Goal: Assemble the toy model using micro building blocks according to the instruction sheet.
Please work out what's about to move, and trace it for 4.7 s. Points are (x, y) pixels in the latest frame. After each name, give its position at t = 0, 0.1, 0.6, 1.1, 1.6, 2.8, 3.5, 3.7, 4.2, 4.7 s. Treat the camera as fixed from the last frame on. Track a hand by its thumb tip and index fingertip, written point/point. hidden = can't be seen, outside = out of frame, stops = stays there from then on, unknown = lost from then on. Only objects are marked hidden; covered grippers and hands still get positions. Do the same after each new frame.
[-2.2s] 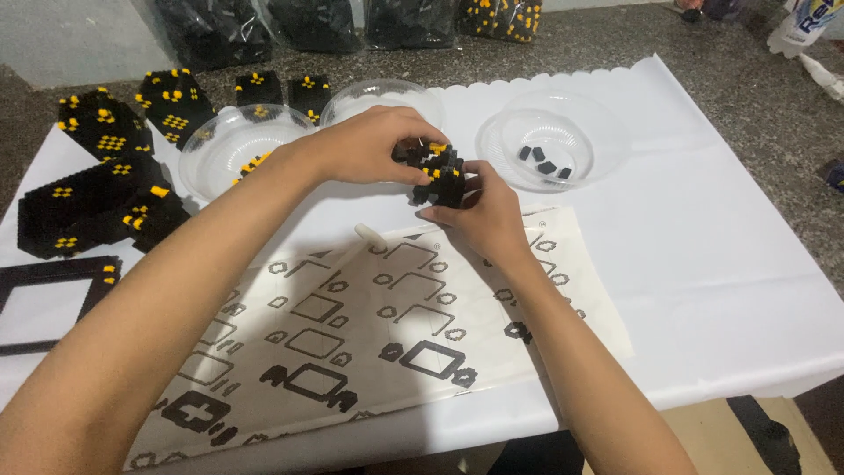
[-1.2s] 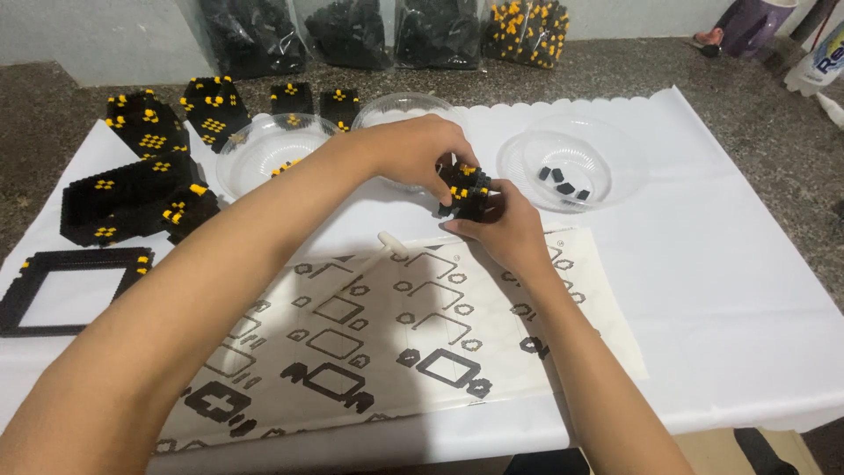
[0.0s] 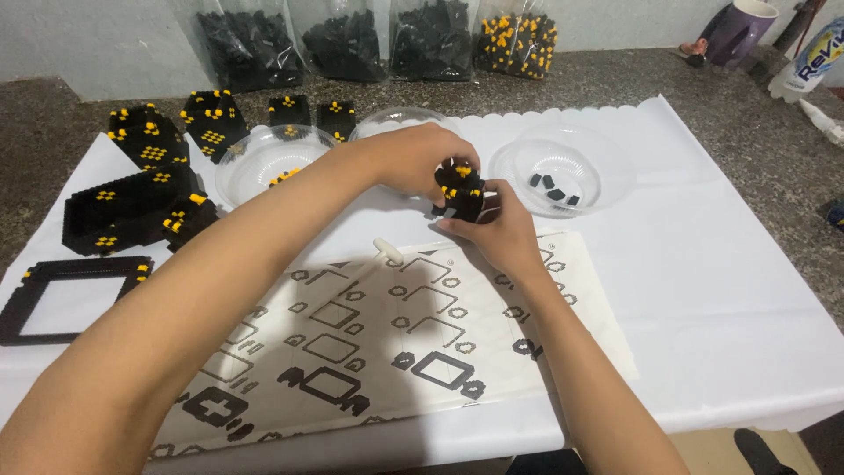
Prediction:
small black and yellow block ring: (456, 178) (458, 171) (465, 155) (469, 158) (474, 157) (298, 246) (291, 250) (289, 249) (297, 259) (289, 260)
rounded black block assembly: (463, 203) (468, 198) (476, 186) (479, 188) (483, 189) (440, 202) (434, 206) stops
left hand: (443, 201)/(480, 170) (444, 193)/(482, 160) (442, 178)/(495, 141) (447, 180)/(499, 155) (449, 178)/(506, 151) (309, 272)/(317, 214) (299, 274)/(308, 221) (305, 273)/(310, 220) (313, 281)/(320, 233) (201, 268)/(111, 222)
right hand: (438, 226)/(474, 192) (441, 216)/(478, 184) (442, 194)/(500, 158) (439, 197)/(493, 159) (439, 197)/(493, 161) (436, 231)/(457, 198) (431, 237)/(453, 192) (426, 246)/(450, 191) stops

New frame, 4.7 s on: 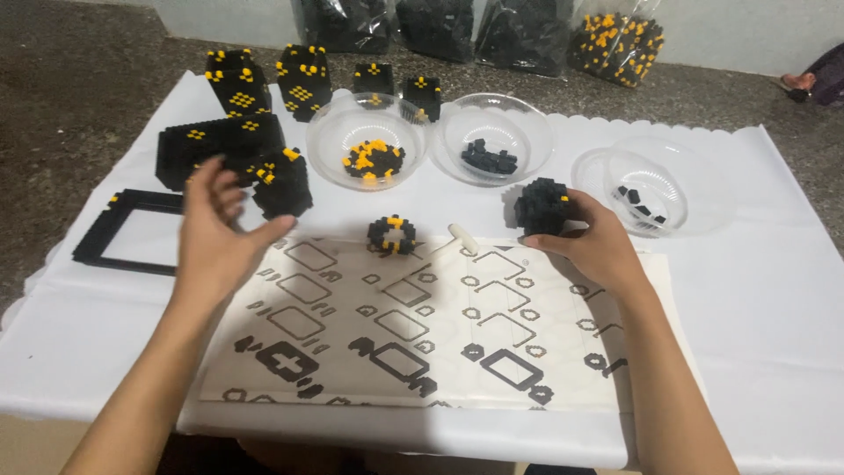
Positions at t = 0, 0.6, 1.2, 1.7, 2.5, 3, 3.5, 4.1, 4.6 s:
tall black block assembly with yellow-studded top: (281, 182) (287, 178) (480, 204) (531, 213) (547, 223) (540, 225) (539, 225) (538, 227) (522, 228)
left hand: (293, 224)/(216, 164) (304, 213)/(234, 155) (504, 243)/(435, 166) (541, 269)/(498, 186) (393, 227)/(397, 203) (388, 258)/(395, 231) (384, 258)/(394, 222) (383, 259)/(391, 213) (396, 256)/(396, 210)
right hand: (521, 241)/(553, 190) (550, 186)/(584, 161) (485, 232)/(541, 154) (568, 212)/(555, 169) (586, 214)/(552, 162) (575, 215)/(542, 167) (576, 214)/(541, 167) (576, 217)/(539, 167) (554, 226)/(528, 173)

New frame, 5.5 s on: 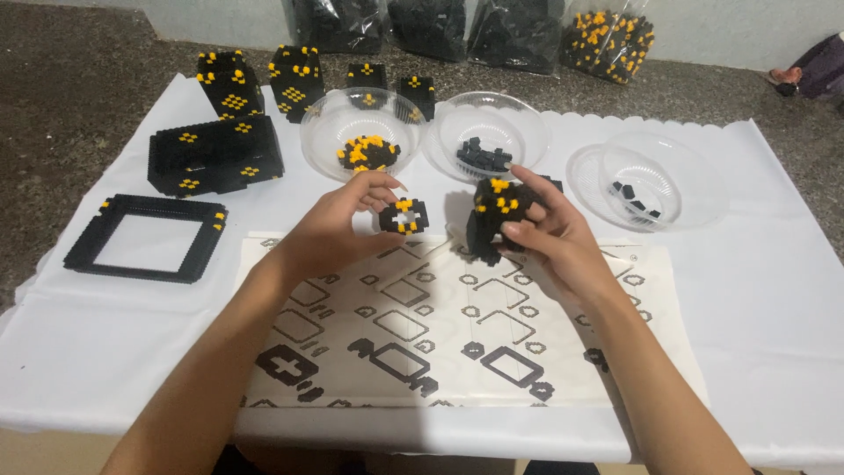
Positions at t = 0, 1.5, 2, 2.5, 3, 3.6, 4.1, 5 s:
small black and yellow block ring: (404, 216) (567, 191) stops
tall black block assembly with yellow-studded top: (500, 219) (644, 171) (645, 170) (641, 169) (641, 190) (646, 185) (650, 183) (652, 183)
left hand: (399, 242)/(396, 186) (549, 218)/(592, 155) (526, 215)/(589, 179) (539, 214)/(584, 167) (548, 215)/(579, 171) (537, 214)/(574, 179) (537, 210)/(584, 178) (530, 208)/(588, 189)
right hand: (506, 233)/(515, 175) (644, 177)/(672, 133) (648, 177)/(672, 132) (629, 186)/(670, 134) (667, 202)/(671, 143) (672, 200)/(676, 144) (677, 195)/(682, 140) (679, 193)/(683, 136)

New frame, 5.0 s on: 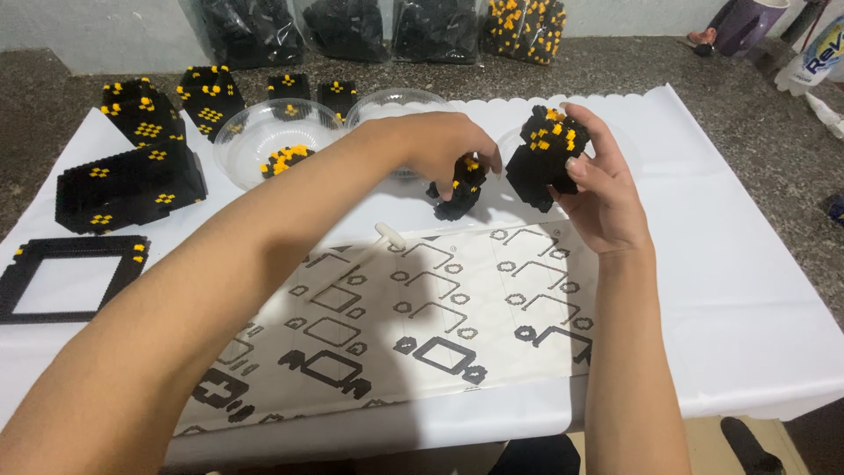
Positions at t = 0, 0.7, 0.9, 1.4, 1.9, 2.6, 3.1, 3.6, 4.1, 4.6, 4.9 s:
small black and yellow block ring: (467, 172) (465, 172) (465, 172) (456, 149) (464, 176) (460, 176) (469, 174) (490, 176) (489, 172) (486, 170) (474, 163)
rounded black block assembly: (455, 202) (455, 202) (455, 202) (455, 202) (455, 202) (455, 202) (462, 198) (482, 202) (474, 199) (480, 198) (484, 196)
left hand: (442, 197)/(495, 170) (439, 196)/(493, 168) (439, 197)/(494, 168) (433, 179)/(484, 149) (430, 188)/(487, 166) (471, 210)/(437, 141) (480, 203)/(438, 150) (485, 202)/(474, 152) (473, 182)/(489, 161) (489, 193)/(484, 169) (491, 195)/(464, 174)
right hand: (566, 163)/(569, 108) (567, 166)/(571, 110) (567, 165)/(569, 109) (568, 163)/(568, 111) (569, 164)/(572, 110) (573, 164)/(575, 108) (576, 162)/(578, 108) (581, 161)/(584, 108) (584, 156)/(583, 104) (581, 158)/(580, 106) (576, 161)/(577, 107)

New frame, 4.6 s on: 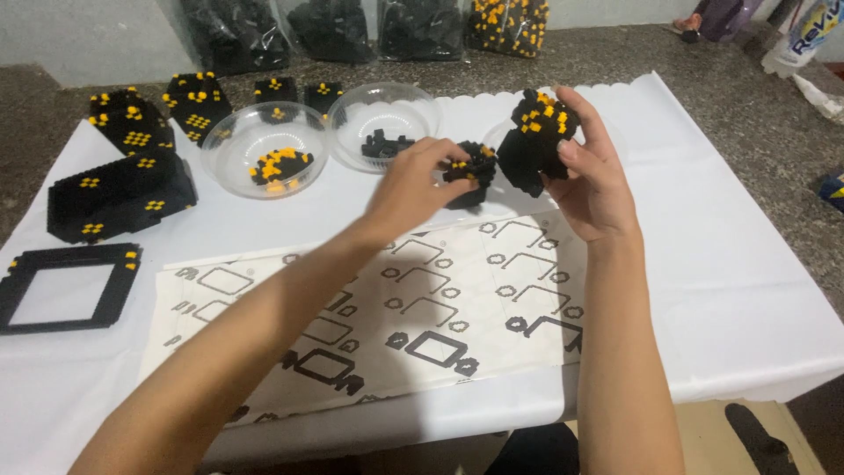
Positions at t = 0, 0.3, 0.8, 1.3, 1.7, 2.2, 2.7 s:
small black and yellow block ring: (470, 162) (455, 156) (367, 262) (318, 288) (318, 288) (318, 288) hidden
rounded black block assembly: (466, 191) (469, 189) (444, 190) stops
tall black block assembly with yellow-studded top: (535, 141) (531, 141) (483, 149) (254, 220) (204, 219) (203, 213) (206, 212)
left hand: (474, 186)/(469, 163) (475, 187)/(447, 168) (373, 288)/(359, 266) (208, 224)/(207, 182) (188, 225)/(183, 185) (186, 215)/(186, 189) (194, 212)/(193, 200)
right hand: (559, 145)/(559, 95) (555, 149)/(556, 96) (503, 156)/(506, 105) (251, 232)/(250, 175) (201, 236)/(192, 177) (209, 222)/(204, 179) (216, 222)/(222, 167)

